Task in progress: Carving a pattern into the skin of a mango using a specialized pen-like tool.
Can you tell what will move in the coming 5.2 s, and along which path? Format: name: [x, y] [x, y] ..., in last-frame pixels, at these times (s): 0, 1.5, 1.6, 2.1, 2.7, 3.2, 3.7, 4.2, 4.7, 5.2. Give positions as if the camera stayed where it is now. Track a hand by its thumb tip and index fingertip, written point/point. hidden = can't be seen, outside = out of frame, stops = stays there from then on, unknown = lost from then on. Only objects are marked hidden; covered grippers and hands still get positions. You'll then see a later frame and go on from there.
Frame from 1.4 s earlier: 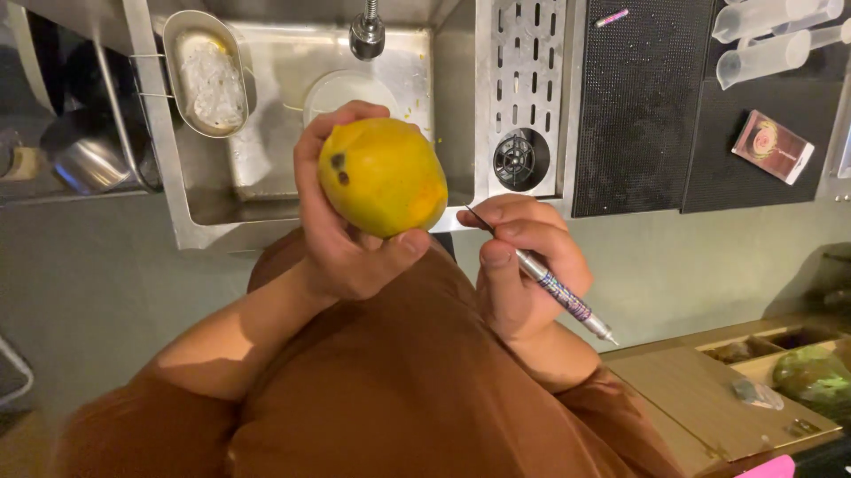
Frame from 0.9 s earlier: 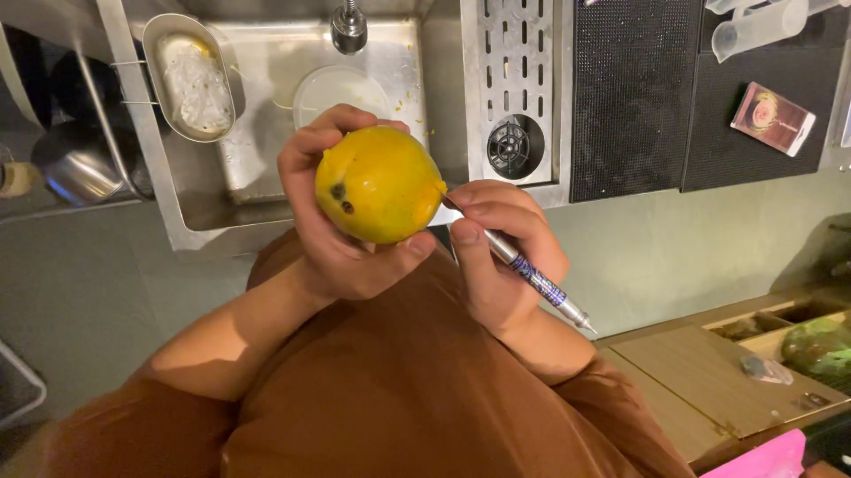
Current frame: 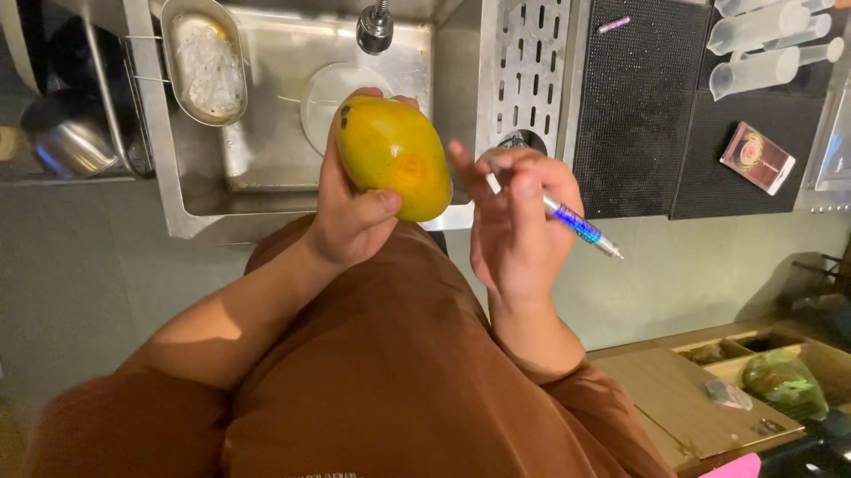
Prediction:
yellow-green mango: [395, 157] [410, 151] [412, 154] [413, 156] [409, 147] stops
silver carving pen with iridescent grip: [556, 211] [557, 228] [561, 219] [553, 220] [543, 247] [523, 259] [518, 258] stops
left hand: [393, 196]/[377, 95] [410, 179]/[404, 92] [394, 162]/[415, 101] [373, 129]/[419, 97] [421, 217]/[410, 90] [425, 224]/[407, 86] [425, 225]/[406, 86] [425, 222]/[405, 87] stops
right hand: [530, 188]/[519, 185] [483, 197]/[499, 184] [503, 196]/[514, 180] [497, 208]/[505, 190] [478, 207]/[497, 192] [457, 199]/[477, 200] [453, 199]/[474, 198] stops

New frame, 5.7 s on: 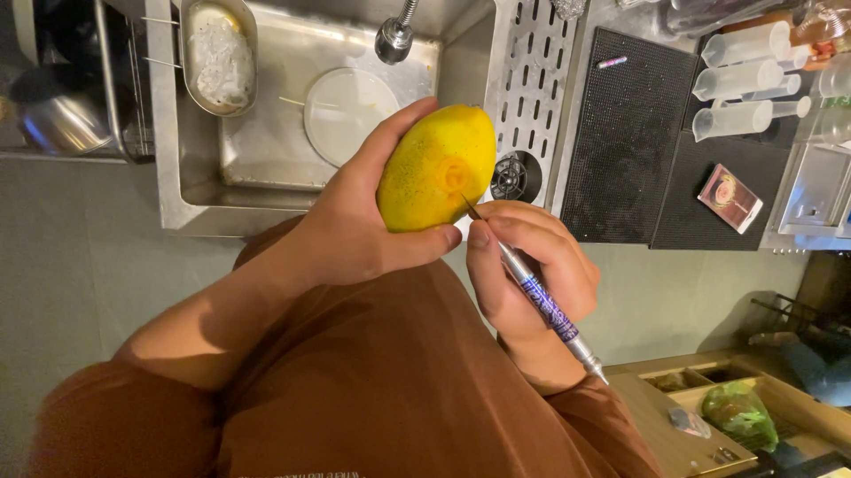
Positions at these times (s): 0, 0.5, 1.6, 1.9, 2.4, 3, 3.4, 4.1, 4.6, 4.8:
yellow-green mango: [437, 169] [437, 167] [438, 169] [436, 169] [435, 170] [437, 178] [442, 181] [455, 201] stops
silver carving pen with iridescent grip: [535, 289] [533, 290] [530, 293] [529, 290] [534, 291] [562, 298] [576, 295] [622, 299] [620, 287] [627, 275]
left hand: [449, 239]/[437, 103] [451, 238]/[436, 103] [450, 239]/[436, 105] [448, 238]/[436, 105] [447, 238]/[436, 109] [447, 250]/[443, 118] [452, 252]/[451, 126] [461, 268]/[469, 145] [459, 268]/[473, 156] [454, 280]/[469, 146]
right hand: [475, 221]/[500, 222] [474, 219]/[499, 221] [472, 223]/[500, 226] [471, 224]/[498, 227] [474, 223]/[502, 224] [479, 228]/[500, 227] [488, 230]/[511, 226] [502, 254]/[523, 251] [499, 257]/[515, 247] [504, 245]/[519, 239]

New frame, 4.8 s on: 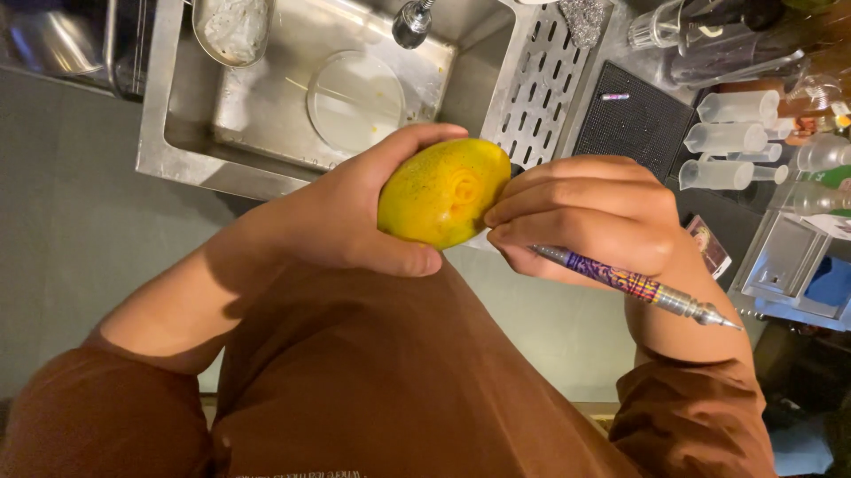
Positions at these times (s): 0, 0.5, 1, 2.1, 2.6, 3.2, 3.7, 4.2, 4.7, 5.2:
yellow-green mango: [443, 193] [425, 166] [422, 170] [420, 178] [421, 184] [424, 202] [426, 216] [424, 221] [424, 220] [446, 135]
silver carving pen with iridescent grip: [605, 274] [581, 271] [576, 299] [583, 287] [586, 284] [590, 286] [592, 285] [584, 293] [590, 285] [566, 260]
left hand: [432, 266]/[465, 137] [425, 235]/[411, 121] [421, 224]/[426, 111] [408, 205]/[441, 136] [404, 205]/[444, 148] [405, 212]/[447, 180] [403, 209]/[454, 190] [399, 211]/[454, 199] [396, 222]/[467, 193] [422, 193]/[425, 87]
right hand: [489, 233]/[505, 227] [477, 212]/[499, 209] [472, 227]/[490, 220] [463, 226]/[483, 222] [461, 237]/[478, 230] [462, 248]/[475, 241] [460, 262]/[470, 254] [458, 271]/[460, 257] [460, 277]/[459, 260] [509, 225]/[524, 216]

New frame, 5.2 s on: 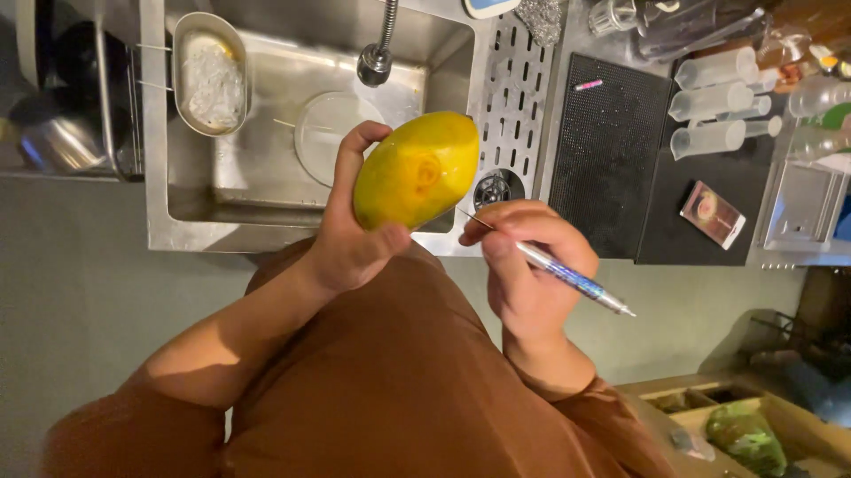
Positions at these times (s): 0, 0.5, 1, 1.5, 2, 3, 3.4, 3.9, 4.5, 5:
yellow-green mango: [416, 171] [438, 185] [435, 188] [435, 188] [435, 187] [434, 189] [432, 192] [432, 207] [430, 213] [432, 215]
silver carving pen with iridescent grip: [553, 267] [524, 301] [520, 301] [516, 291] [516, 291] [522, 300] [531, 298] [543, 298] [551, 295] [543, 298]
left hand: [403, 231]/[389, 129] [412, 219]/[418, 132] [406, 218]/[413, 137] [414, 215]/[417, 140] [414, 216]/[416, 138] [409, 214]/[417, 139] [404, 213]/[419, 141] [403, 217]/[432, 155] [402, 220]/[440, 166] [405, 219]/[442, 168]
right hand: [492, 243]/[505, 232] [481, 244]/[502, 242] [464, 238]/[490, 237] [468, 233]/[487, 235] [468, 233]/[487, 234] [463, 231]/[481, 230] [465, 239]/[478, 232] [480, 261]/[474, 246] [489, 278]/[471, 255] [476, 268]/[473, 256]

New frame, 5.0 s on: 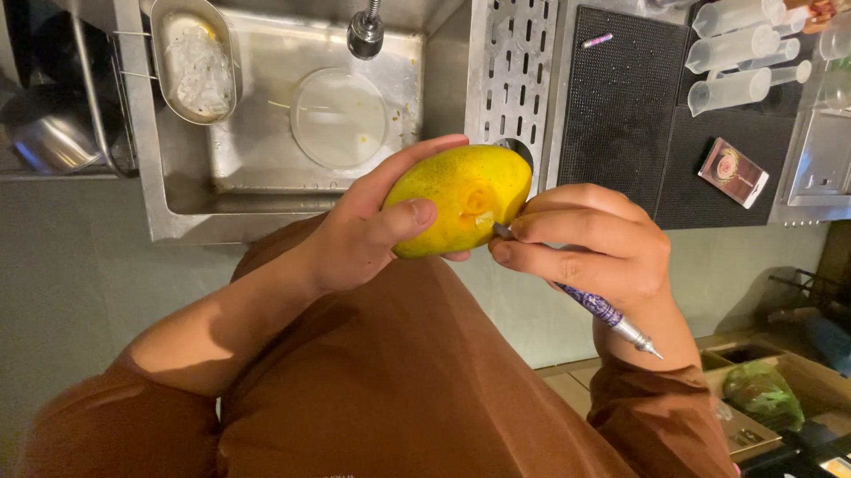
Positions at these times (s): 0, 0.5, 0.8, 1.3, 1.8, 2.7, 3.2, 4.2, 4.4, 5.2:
yellow-green mango: [456, 199] [456, 204] [455, 204] [457, 202] [457, 201] [443, 178] [423, 169] [439, 177] [434, 177] [430, 172]
silver carving pen with iridescent grip: [578, 292] [585, 295] [580, 294] [564, 300] [552, 301] [557, 291] [573, 277] [601, 243] [601, 238] [562, 292]
left hand: [428, 206]/[466, 147] [434, 208]/[469, 155] [435, 205]/[468, 154] [428, 201]/[466, 154] [428, 198]/[465, 151] [442, 225]/[426, 119] [395, 192]/[407, 106] [440, 242]/[430, 129] [429, 232]/[416, 129] [460, 243]/[407, 127]
right hand: [505, 258]/[502, 246] [517, 271]/[503, 251] [517, 271]/[499, 248] [492, 261]/[503, 253] [478, 265]/[498, 263] [483, 231]/[509, 231] [510, 232]/[533, 221] [556, 223]/[570, 195] [561, 222]/[568, 200] [503, 229]/[527, 226]

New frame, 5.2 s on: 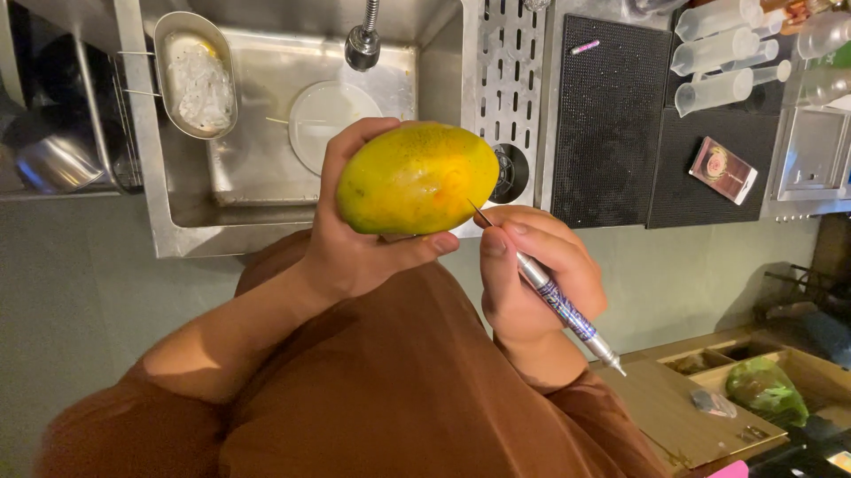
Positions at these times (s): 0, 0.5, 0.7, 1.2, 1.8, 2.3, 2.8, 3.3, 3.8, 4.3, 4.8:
silver carving pen with iridescent grip: [548, 288] [543, 283] [543, 282] [543, 284] [540, 281] [551, 284] [568, 285] [586, 281] [585, 271] stops
left hand: [449, 246]/[393, 136] [446, 244]/[393, 136] [445, 243]/[390, 135] [442, 241]/[390, 132] [443, 242]/[390, 132] [439, 239]/[394, 127] [437, 242]/[396, 128] [431, 243]/[391, 130] [417, 232]/[402, 129] [403, 224]/[417, 146] [386, 217]/[419, 169]
right hand: [489, 230]/[512, 226] [485, 223]/[508, 218] [484, 223]/[507, 218] [481, 219]/[503, 216] [475, 212]/[500, 211] [480, 215]/[501, 214] [485, 221]/[504, 217] [487, 225]/[502, 218] [485, 228]/[497, 219] [479, 228]/[493, 225] [467, 241]/[480, 230]

